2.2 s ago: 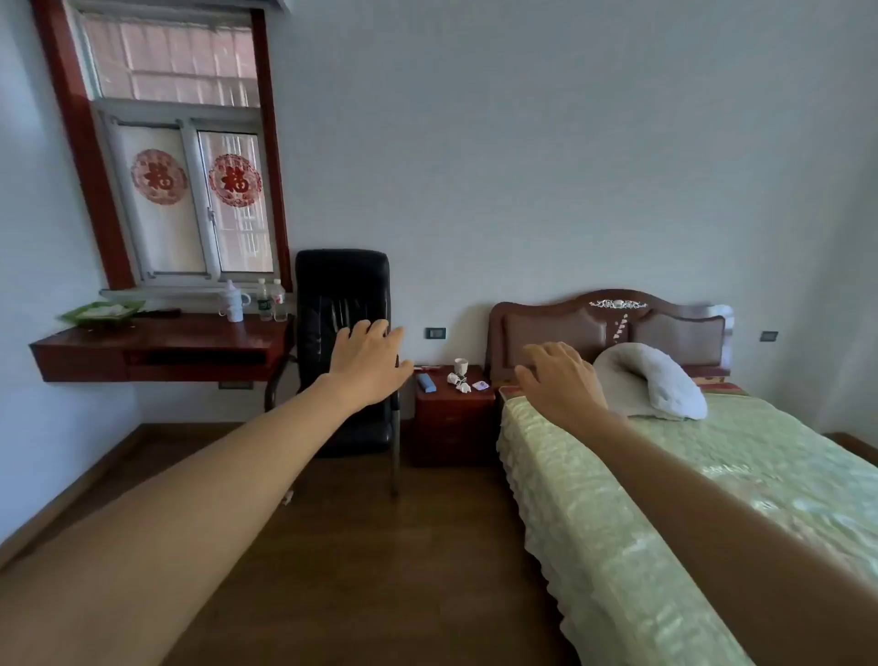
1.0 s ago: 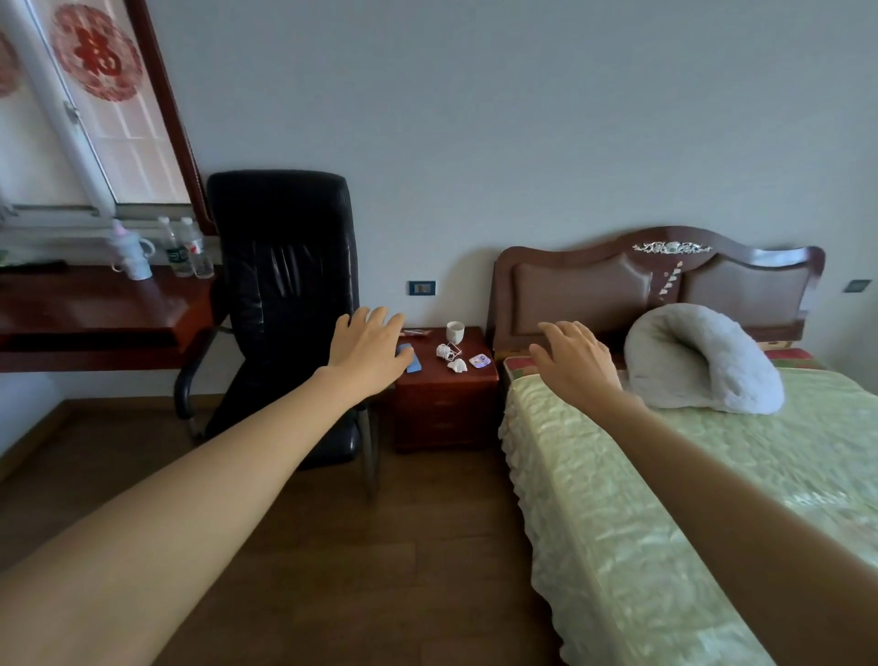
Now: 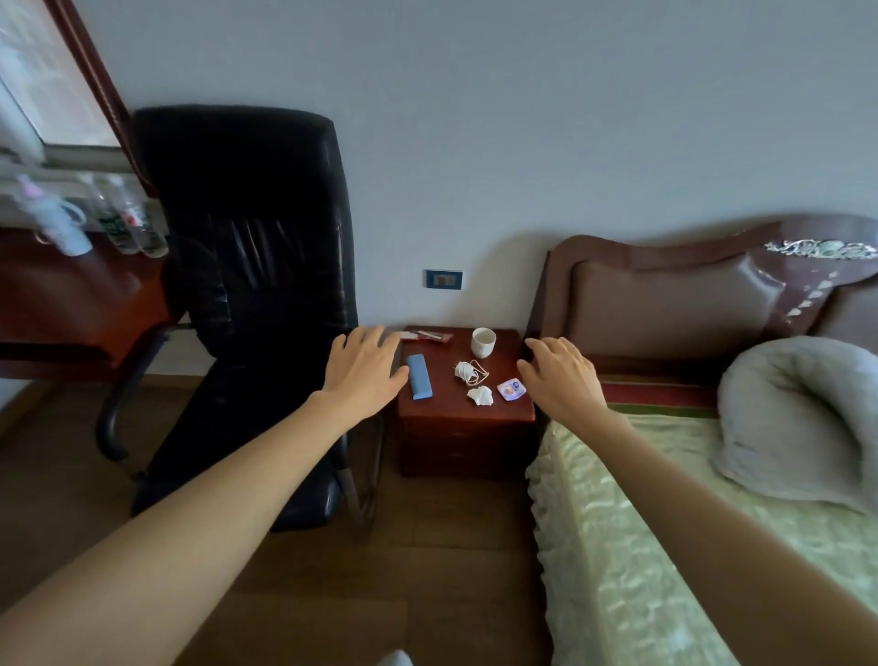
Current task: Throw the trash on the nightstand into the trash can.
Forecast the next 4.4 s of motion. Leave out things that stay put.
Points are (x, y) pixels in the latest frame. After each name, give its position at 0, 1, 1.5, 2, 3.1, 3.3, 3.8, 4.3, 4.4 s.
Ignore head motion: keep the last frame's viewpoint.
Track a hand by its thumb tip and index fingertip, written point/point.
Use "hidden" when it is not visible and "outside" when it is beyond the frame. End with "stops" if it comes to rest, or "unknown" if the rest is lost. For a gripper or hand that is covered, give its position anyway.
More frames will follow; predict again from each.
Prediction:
red and clear plastic wrapper: (425, 335) (425, 335) (425, 335) (425, 335) (422, 333) (420, 336) (474, 310) (548, 380) (562, 425)
crumpled white tissue: (480, 395) (480, 395) (480, 395) (480, 395) (488, 365) (490, 363) (519, 349) (582, 476) (585, 540)
left hand: (407, 364)/(395, 328) (442, 313)/(437, 299) (453, 333)/(447, 323) (443, 363)/(441, 354) (432, 346)/(438, 331) (427, 342)/(435, 337) (469, 313)/(477, 306) (544, 385)/(560, 379) (558, 430)/(578, 428)
right hand: (526, 360)/(531, 345) (520, 312)/(525, 308) (508, 332)/(511, 332) (479, 384)/(492, 381) (484, 364)/(491, 362) (486, 363)/(493, 361) (513, 347)/(521, 344) (571, 470)/(588, 468) (574, 533)/(592, 532)

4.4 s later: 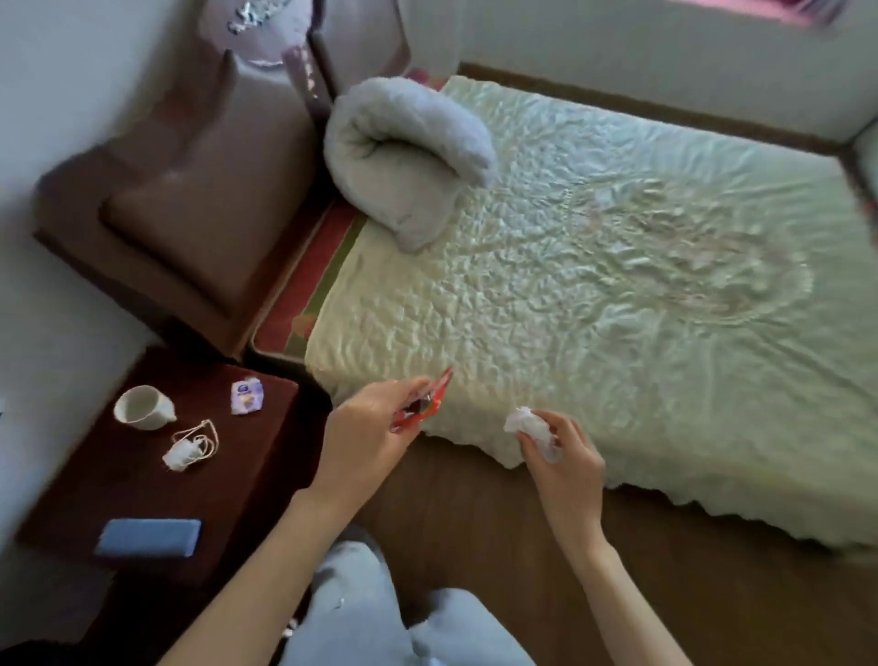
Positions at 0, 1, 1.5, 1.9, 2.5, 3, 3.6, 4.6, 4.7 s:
red and clear plastic wrapper: (425, 402) outside outside outside outside outside outside outside outside
crumpled white tissue: (531, 430) outside outside outside outside outside outside outside outside
left hand: (428, 409)/(427, 380) outside outside outside outside outside outside outside outside
right hand: (519, 436)/(528, 420) outside outside outside outside outside outside outside outside

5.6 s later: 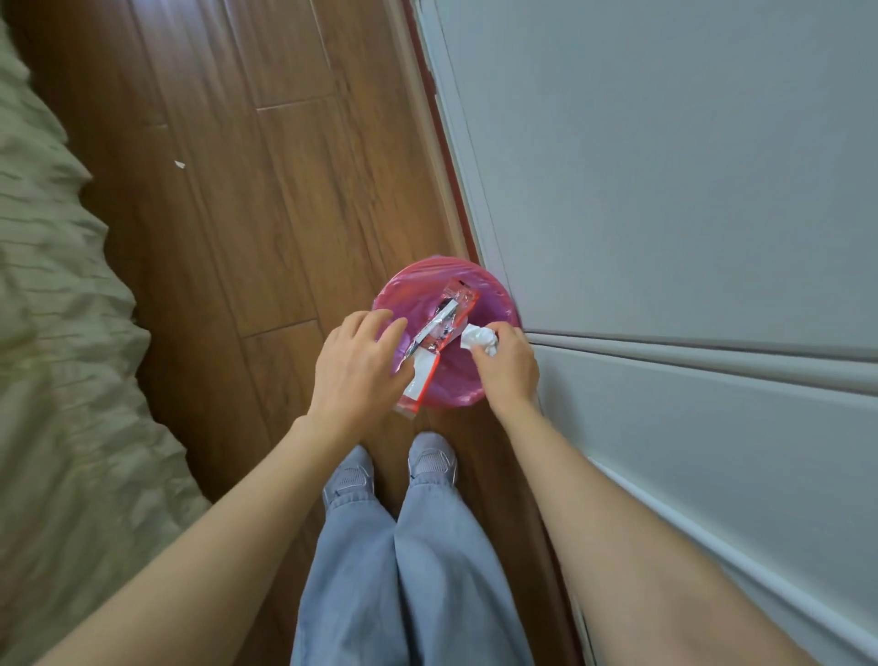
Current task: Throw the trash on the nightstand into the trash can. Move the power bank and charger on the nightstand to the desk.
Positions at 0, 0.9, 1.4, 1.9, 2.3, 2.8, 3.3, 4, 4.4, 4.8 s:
red and clear plastic wrapper: (435, 343) (412, 379) (412, 379) (412, 379) hidden hidden hidden hidden hidden hidden
left hand: (401, 361)/(396, 327) outside/(125, 593) unknown
right hand: (478, 347)/(482, 337) (561, 555)/(541, 425) unknown

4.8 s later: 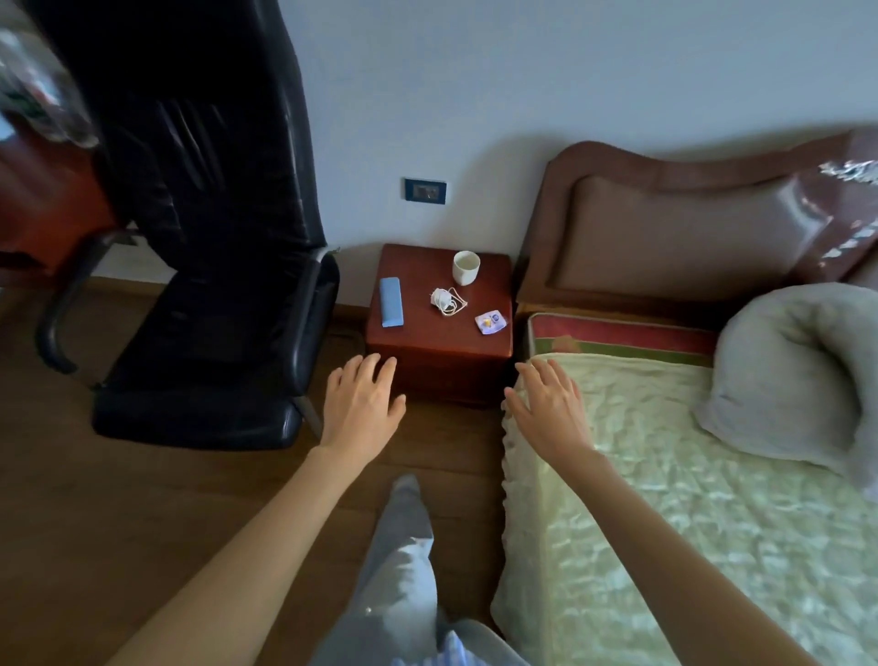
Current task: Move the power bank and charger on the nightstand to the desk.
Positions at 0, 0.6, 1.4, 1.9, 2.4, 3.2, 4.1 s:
blue power bank: (391, 301) (391, 301) (391, 301) (391, 301) (396, 297) (372, 283) (157, 503)
white charger with cable: (444, 299) (444, 299) (444, 299) (444, 299) (438, 301) (426, 271) (247, 369)
left hand: (399, 396)/(387, 361) (417, 267)/(410, 247) (397, 277)/(378, 267) (406, 305)/(378, 294) (405, 309)/(382, 295) (385, 297)/(356, 279) (215, 529)/(113, 531)
right hand: (510, 388)/(521, 363) (496, 280)/(502, 271) (441, 263)/(440, 261) (431, 285)/(434, 278) (433, 309)/(437, 290) (426, 279)/(420, 264) (262, 392)/(227, 364)

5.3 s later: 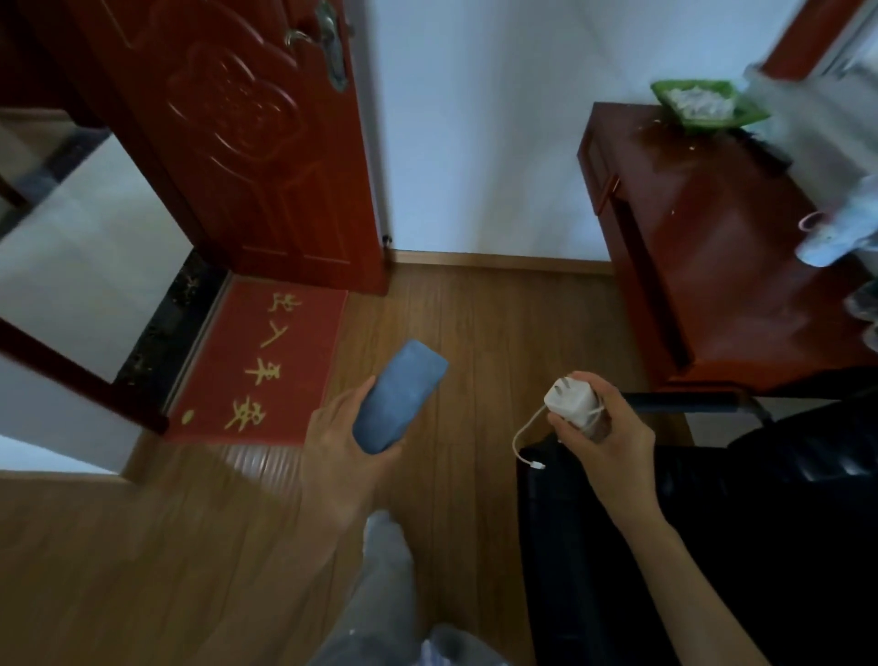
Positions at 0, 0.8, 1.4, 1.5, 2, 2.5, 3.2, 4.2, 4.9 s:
blue power bank: (399, 395) (469, 206) (567, 108) (583, 106) (652, 107) (707, 130) (734, 161) (729, 161) (725, 163)
white charger with cable: (573, 402) (563, 195) (651, 116) (663, 112) (718, 93) (748, 114) (771, 148) (769, 154) (773, 157)
left hand: (407, 434)/(380, 380) (438, 228)/(432, 235) (563, 124)/(561, 99) (586, 110)/(570, 107) (635, 116)/(646, 97) (692, 135)/(703, 117) (724, 164)/(729, 148) (717, 164)/(725, 147) (657, 171)/(671, 163)
right hand: (553, 419)/(572, 376) (545, 209)/(567, 182) (631, 130)/(653, 106) (644, 122)/(667, 101) (699, 99)/(728, 79) (731, 114)/(759, 104) (756, 145)/(782, 140) (754, 150)/(781, 146) (758, 154)/(782, 150)

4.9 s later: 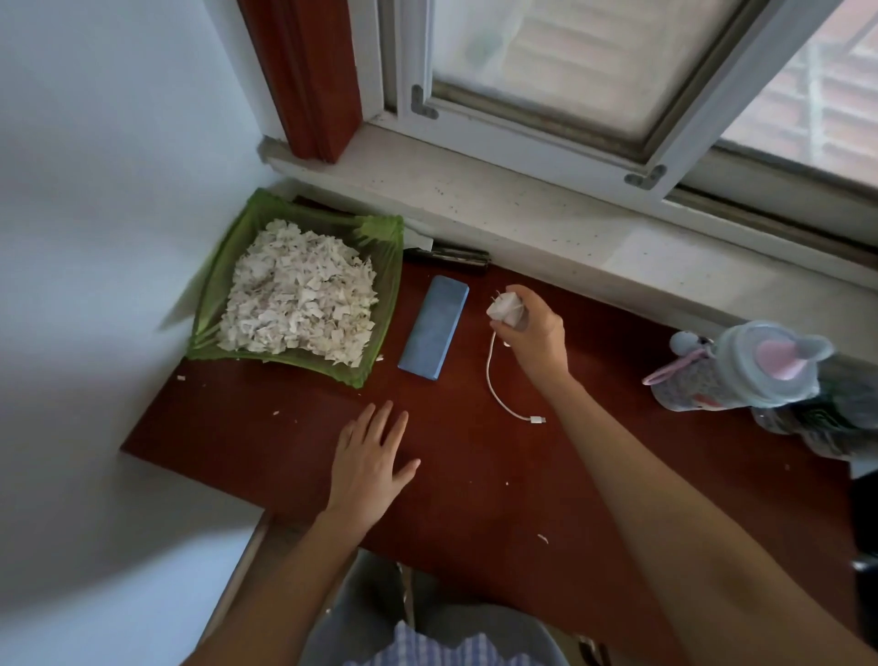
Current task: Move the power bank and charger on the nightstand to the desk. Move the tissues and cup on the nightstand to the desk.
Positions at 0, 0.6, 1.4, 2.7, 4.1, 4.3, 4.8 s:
left hand: (414, 466)/(400, 420) (416, 457)/(401, 418) (415, 455)/(400, 419) outside outside outside outside
right hand: (493, 326)/(507, 293) (488, 311)/(498, 276) (503, 339)/(533, 307) outside outside outside outside

